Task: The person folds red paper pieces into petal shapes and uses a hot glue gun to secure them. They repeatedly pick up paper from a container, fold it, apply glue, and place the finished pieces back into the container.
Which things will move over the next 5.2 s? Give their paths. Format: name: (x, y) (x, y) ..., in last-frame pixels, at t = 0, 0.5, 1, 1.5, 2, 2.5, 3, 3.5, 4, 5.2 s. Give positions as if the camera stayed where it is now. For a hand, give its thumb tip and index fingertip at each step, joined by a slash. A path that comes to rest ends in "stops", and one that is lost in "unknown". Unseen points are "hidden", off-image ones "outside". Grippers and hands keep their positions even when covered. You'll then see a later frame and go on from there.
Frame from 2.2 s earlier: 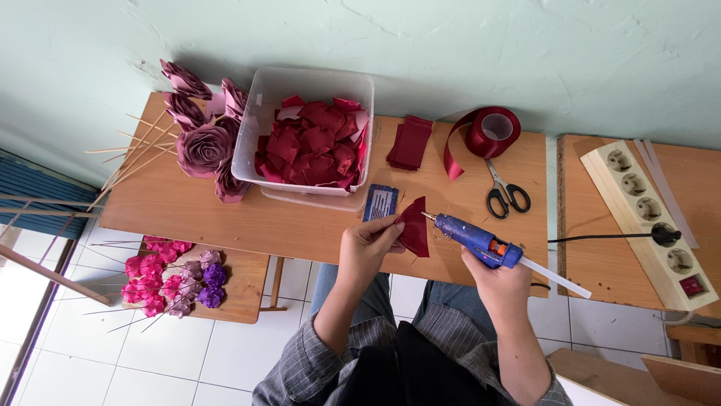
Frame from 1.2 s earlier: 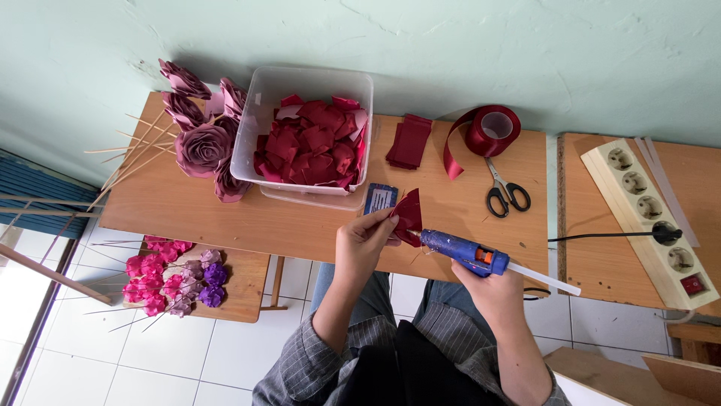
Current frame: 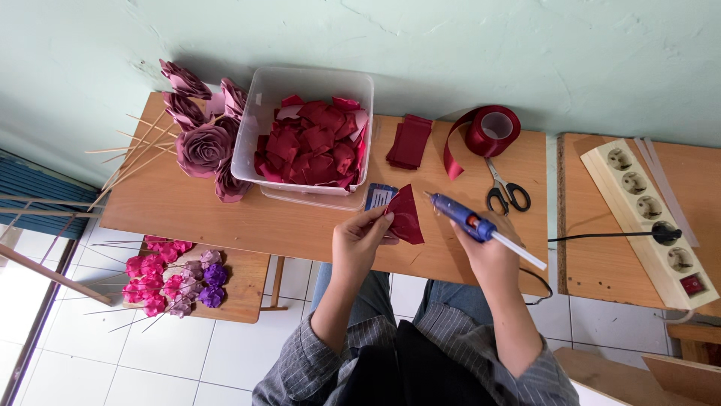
red ribbon petal piece: (404, 215) (404, 214) (414, 218) (430, 222) (432, 221) (430, 224) (432, 225) (431, 222) (433, 224) (449, 218)
left hand: (390, 218)/(389, 209) (390, 217)/(391, 208) (401, 221)/(402, 214) (416, 240)/(405, 205) (429, 248)/(435, 247) (434, 251)/(430, 244) (438, 253)/(433, 247) (434, 248)/(424, 243) (435, 249)/(419, 243) (438, 242)/(430, 232)
right hand: (453, 217)/(472, 235) (442, 219)/(486, 192) (457, 256)/(470, 270) (441, 249)/(470, 219) (441, 250)/(467, 226) (447, 253)/(453, 245) (444, 250)/(450, 247) (443, 244)/(452, 245) (442, 243)/(462, 240) (455, 238)/(482, 229)

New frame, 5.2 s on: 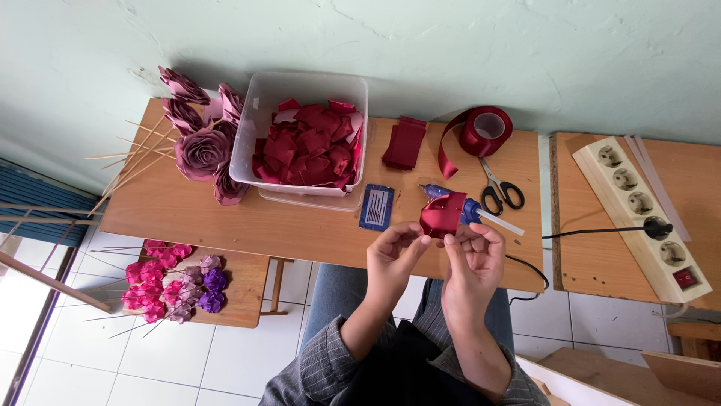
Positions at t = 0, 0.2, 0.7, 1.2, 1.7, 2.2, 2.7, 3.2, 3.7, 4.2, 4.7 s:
red ribbon petal piece: (442, 215) (440, 217) (444, 270) (444, 236) (438, 224) (447, 228) (448, 232) (446, 236) (448, 232) (429, 231) (376, 165)
left hand: (432, 239)/(424, 230) (430, 236)/(426, 235) (418, 269)/(416, 271) (408, 250)/(408, 226) (427, 253)/(429, 253) (432, 258)/(434, 256) (438, 253)/(430, 245) (429, 249)/(407, 237) (433, 246)/(395, 219) (425, 247)/(393, 210) (382, 236)/(388, 232)
right hand: (447, 235)/(474, 226) (446, 237)/(471, 227) (534, 277)/(461, 245) (544, 273)/(453, 225) (464, 256)/(465, 226) (440, 257)/(448, 250) (439, 254)/(448, 251) (438, 252)/(452, 252) (444, 245)/(467, 249) (428, 243)/(453, 250) (378, 183)/(389, 178)

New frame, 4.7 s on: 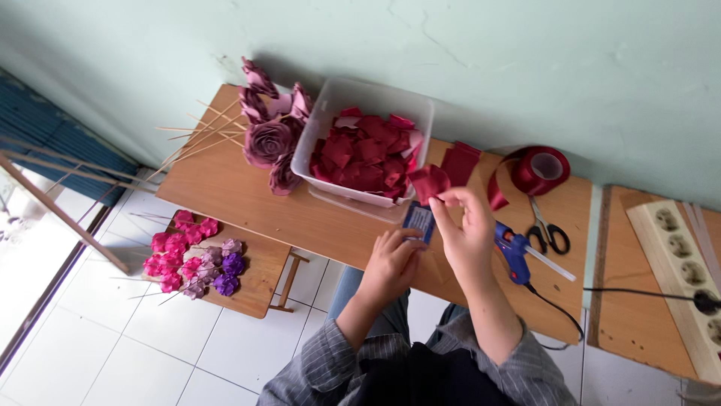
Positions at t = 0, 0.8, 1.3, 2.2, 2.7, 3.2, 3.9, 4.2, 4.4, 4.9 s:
red ribbon petal piece: hidden (430, 163) (441, 159) (465, 257) (442, 234) (433, 228) (439, 237) (437, 236) (436, 236) (431, 230)
left hand: (420, 252)/(426, 249) (401, 245)/(404, 240) (405, 250)/(411, 246) (454, 250)/(458, 250) (443, 227)/(437, 227) (418, 222)/(421, 210) (436, 224)/(436, 222) (435, 223)/(435, 221) (431, 224)/(433, 223) (420, 219)/(423, 221)
right hand: (429, 200)/(440, 197) (437, 165)/(445, 151) (432, 182)/(432, 188) (472, 292)/(486, 281) (490, 255)/(504, 244) (496, 252)/(504, 256) (496, 248)/(504, 261) (495, 250)/(502, 262) (494, 250)/(502, 262) (493, 260)/(501, 272)

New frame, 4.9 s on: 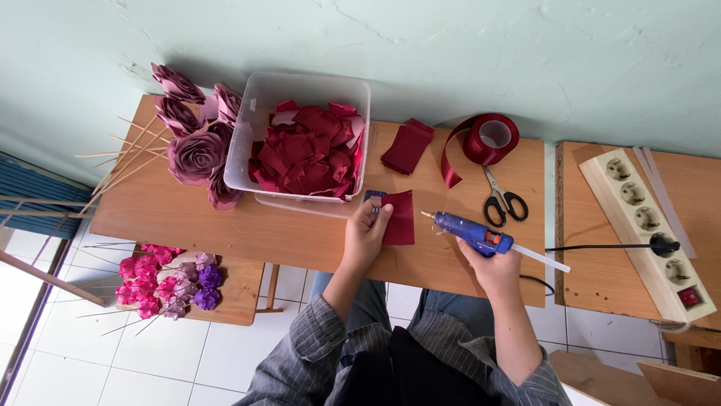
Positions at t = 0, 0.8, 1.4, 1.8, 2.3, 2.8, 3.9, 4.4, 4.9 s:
blue hot glue gun: (473, 233) (462, 247) (460, 248) (459, 242) (466, 210) (476, 217) stops
red ribbon petal piece: (398, 218) (392, 213) (391, 212) (391, 212) (401, 220) (419, 240) (448, 232) (452, 229) (443, 226)
left hand: (386, 208)/(390, 209) (378, 206)/(380, 209) (374, 207)/(376, 209) (376, 207)/(374, 209) (384, 207)/(389, 211) (410, 222)/(405, 234) (435, 267)/(436, 254) (443, 267)/(438, 246) (437, 263)/(436, 245)
right hand: (464, 242)/(473, 253) (453, 255)/(465, 264) (450, 251)/(468, 268) (445, 246)/(467, 263) (445, 226)/(488, 210) (459, 279)/(454, 260) (452, 263)/(451, 253) (451, 257)/(454, 250) (448, 250)/(467, 239)

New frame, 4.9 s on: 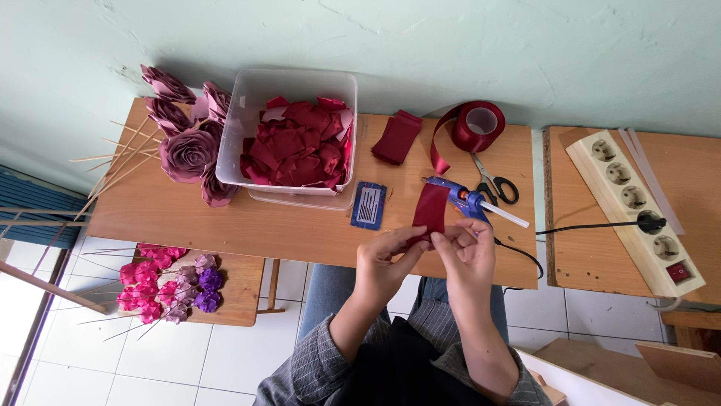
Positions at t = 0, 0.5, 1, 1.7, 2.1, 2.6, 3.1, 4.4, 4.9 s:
red ribbon petal piece: (430, 210) (438, 221) (408, 233) (412, 251) (411, 252) (405, 243) (411, 253) (412, 255) (425, 235)
left hand: (426, 246)/(424, 229) (421, 246)/(423, 222) (408, 227)/(403, 218) (410, 231)/(414, 230) (409, 233)/(413, 232) (399, 221)/(406, 221) (419, 235)/(420, 231) (417, 243)/(422, 241) (422, 242)/(418, 238)
right hand: (436, 233)/(454, 222) (427, 236)/(431, 231) (410, 252)/(409, 251) (432, 243)/(424, 235) (431, 245)/(421, 236) (441, 251)/(428, 237) (420, 249)/(421, 248) (422, 255)/(424, 253) (429, 243)/(432, 244)

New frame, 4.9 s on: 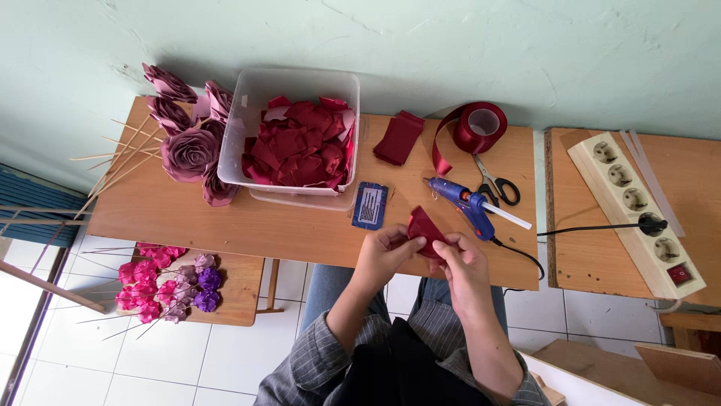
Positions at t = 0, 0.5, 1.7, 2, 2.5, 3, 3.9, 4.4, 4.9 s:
blue hot glue gun: (463, 201) (465, 201) (452, 218) (451, 218) (448, 218) (457, 218) (455, 227) (445, 230) (452, 228)
red ribbon petal piece: (427, 235) (409, 222) (404, 214) (404, 214) (402, 213) (401, 212) (398, 207) stops
left hand: (424, 242)/(420, 238) (400, 226)/(398, 221) (393, 209)/(395, 205) (391, 209)/(395, 206) (391, 209)/(394, 203) (389, 208)/(393, 203) (386, 205)/(389, 198) stops
right hand: (432, 243)/(434, 244) (460, 224)/(494, 203) (442, 225)/(456, 233) (439, 223)/(455, 234) (439, 225)/(455, 232) (448, 226)/(464, 243) (442, 231)/(461, 245) (435, 233)/(453, 247) (443, 232)/(463, 248)

